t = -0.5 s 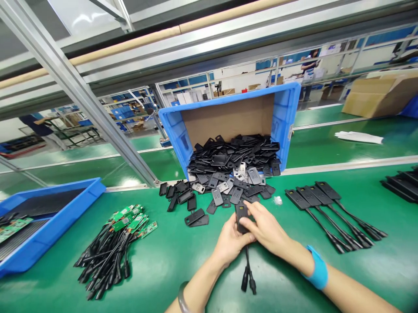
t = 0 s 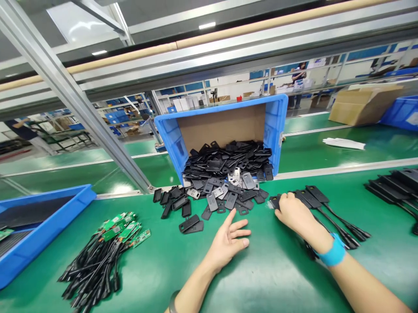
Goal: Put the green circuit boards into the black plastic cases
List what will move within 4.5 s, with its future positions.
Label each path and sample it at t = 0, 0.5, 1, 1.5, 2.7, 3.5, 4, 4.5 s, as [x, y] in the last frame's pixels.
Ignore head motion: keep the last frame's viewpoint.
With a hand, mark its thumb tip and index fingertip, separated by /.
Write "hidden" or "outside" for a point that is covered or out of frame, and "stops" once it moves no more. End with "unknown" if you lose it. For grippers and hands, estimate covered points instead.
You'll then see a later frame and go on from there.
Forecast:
black cased unit with cables: [277, 203] [285, 196] [324, 194] [326, 194] hidden hidden hidden hidden
bunch of black cased units with cables: [308, 198] [314, 197] [358, 200] [361, 198] [374, 193] [373, 193] [393, 193] hidden
left hand: [249, 242]/[235, 209] [243, 235]/[232, 208] [243, 234]/[234, 210] [244, 234]/[234, 209] [242, 231]/[234, 210] [242, 233]/[236, 213] [243, 233]/[239, 215] [192, 239]/[196, 225]
right hand: [281, 207]/[284, 202] [277, 197]/[300, 186] [317, 195]/[340, 185] [322, 197]/[347, 193] [347, 193]/[370, 185] [349, 186]/[350, 184] [391, 189]/[389, 187] unknown

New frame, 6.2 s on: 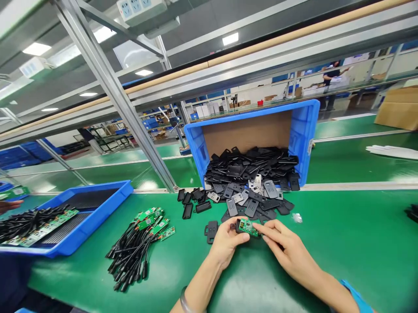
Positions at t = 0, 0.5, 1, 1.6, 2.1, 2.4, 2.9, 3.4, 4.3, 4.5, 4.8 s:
green circuit board with cables: [248, 227] [247, 228] [245, 229] [242, 232] [241, 231] [243, 229] [250, 237] [252, 238] [244, 226] [244, 225] [241, 222]
black plastic case shell: [240, 227] [245, 229] [243, 230] [241, 232] [241, 232] [243, 231] [250, 238] [252, 239] [244, 227] [244, 225] [242, 223]
black plastic case lid: hidden hidden hidden hidden hidden hidden hidden hidden [261, 202] [264, 213] [259, 227]
left hand: [252, 238]/[247, 220] [251, 233]/[246, 216] [246, 225]/[244, 219] [243, 225]/[239, 221] [243, 226]/[238, 221] [248, 226]/[247, 227] [257, 242]/[261, 243] [259, 238]/[258, 240] [255, 232]/[250, 223] [255, 234]/[249, 222] [254, 239]/[248, 219]
right hand: [265, 237]/[252, 225] [264, 236]/[254, 230] [258, 235]/[252, 236] [252, 242]/[261, 255] [251, 239]/[261, 254] [250, 239]/[259, 250] [257, 236]/[253, 237] [263, 228]/[264, 235] [267, 203]/[265, 203] [265, 207]/[264, 208] [258, 232]/[261, 227]

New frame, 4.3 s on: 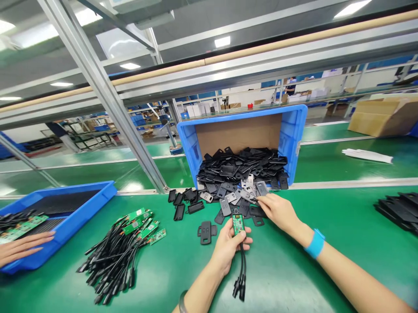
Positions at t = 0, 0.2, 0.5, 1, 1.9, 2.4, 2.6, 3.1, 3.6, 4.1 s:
black plastic case shell: [238, 225] [238, 224] [235, 222] [242, 229] [244, 225] hidden hidden hidden [318, 215] [318, 215]
black plastic case lid: [253, 201] [257, 211] [253, 225] [248, 228] [244, 224] hidden hidden hidden hidden hidden
green circuit board with cables: hidden hidden hidden hidden hidden hidden [136, 226] [205, 214] [246, 215] [239, 220]
black plastic case shell: hidden hidden hidden hidden hidden hidden hidden hidden [192, 206] [237, 232]
left hand: [249, 230]/[244, 222] [249, 232]/[243, 220] [248, 236]/[242, 217] [259, 249]/[253, 226] [258, 242]/[252, 217] [218, 228]/[214, 207] [151, 235]/[156, 226] [187, 234]/[189, 224] [198, 212]/[192, 199] [238, 226]/[237, 216]
right hand: [259, 202]/[257, 202] [258, 205]/[257, 206] [252, 230]/[255, 224] [251, 223]/[251, 219] [243, 225]/[242, 216] unknown

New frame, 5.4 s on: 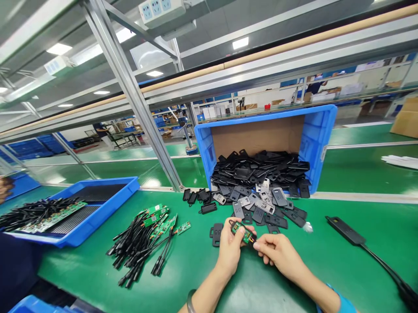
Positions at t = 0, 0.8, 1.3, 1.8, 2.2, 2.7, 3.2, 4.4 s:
green circuit board with cables: [243, 232] [238, 230] [251, 232] [253, 237] [257, 243] [258, 244] [245, 228] hidden
black plastic case shell: [243, 234] [239, 231] [251, 233] [253, 238] [256, 244] [257, 244] [245, 229] [258, 240]
black plastic case lid: [273, 229] [273, 228] [267, 226] [270, 250] [270, 250] [270, 250] [270, 250] [261, 239]
left hand: [243, 226]/[240, 222] [245, 223]/[243, 221] [263, 243]/[250, 222] [265, 244]/[256, 235] [270, 255]/[263, 244] [269, 255]/[264, 245] [257, 234]/[247, 224] [274, 262]/[268, 240]
right hand: [252, 243]/[259, 255] [269, 226]/[266, 223] [268, 222]/[264, 210] [267, 230]/[263, 230] [262, 235]/[257, 236] [261, 234]/[260, 239] [314, 219]/[309, 224] [263, 227]/[265, 230]

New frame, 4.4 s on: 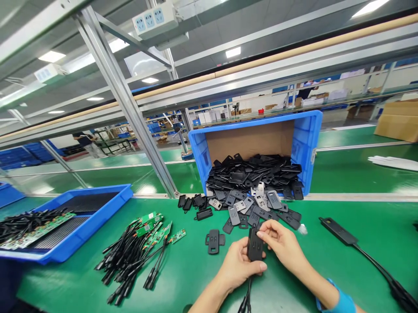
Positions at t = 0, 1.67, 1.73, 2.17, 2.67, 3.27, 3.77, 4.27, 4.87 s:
black plastic case shell: [254, 245] hidden hidden hidden hidden [331, 235] stops
green circuit board with cables: hidden [161, 231] [163, 227] [265, 226] [253, 239] [245, 234] stops
black plastic case shell: hidden hidden hidden [201, 213] [248, 246] [242, 236] [239, 237] [243, 236] [243, 236]
left hand: [270, 268]/[264, 245] [163, 238]/[160, 231] [165, 235]/[164, 227] [203, 225]/[207, 216] [255, 255]/[247, 232] [251, 242]/[245, 224] [244, 232]/[242, 227] [246, 233]/[242, 225] [246, 233]/[243, 223]

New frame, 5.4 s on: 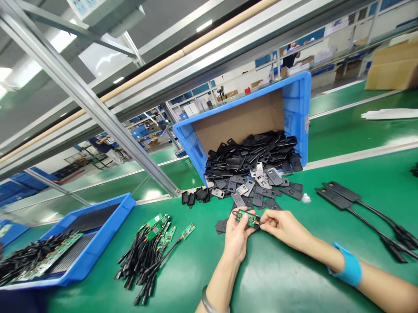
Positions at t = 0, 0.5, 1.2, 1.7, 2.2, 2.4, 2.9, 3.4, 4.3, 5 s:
green circuit board with cables: [247, 218] [247, 219] [245, 220] [252, 222] [257, 228] [259, 228] [253, 224] [242, 216] [252, 222] hidden
black plastic case shell: [247, 219] [247, 220] [245, 221] [252, 224] [256, 228] [257, 229] [253, 225] [242, 217] [253, 223] [258, 223]
black plastic case lid: hidden hidden hidden hidden hidden hidden hidden [259, 175] [258, 223] [258, 221]
left hand: [247, 213]/[246, 209] [249, 214]/[244, 211] [246, 215]/[244, 213] [260, 222]/[261, 221] [263, 230]/[265, 231] [263, 231]/[266, 231] [259, 218]/[259, 216] [253, 217]/[251, 212] [273, 241]/[263, 216] [271, 233]/[265, 217]
right hand: [261, 225]/[263, 228] [260, 225]/[271, 235] [257, 226]/[267, 235] [258, 221]/[259, 225] [261, 222]/[259, 225] [261, 222]/[260, 226] [303, 194]/[303, 198] [259, 200]/[260, 190] [261, 215]/[260, 214] [260, 209]/[259, 213]

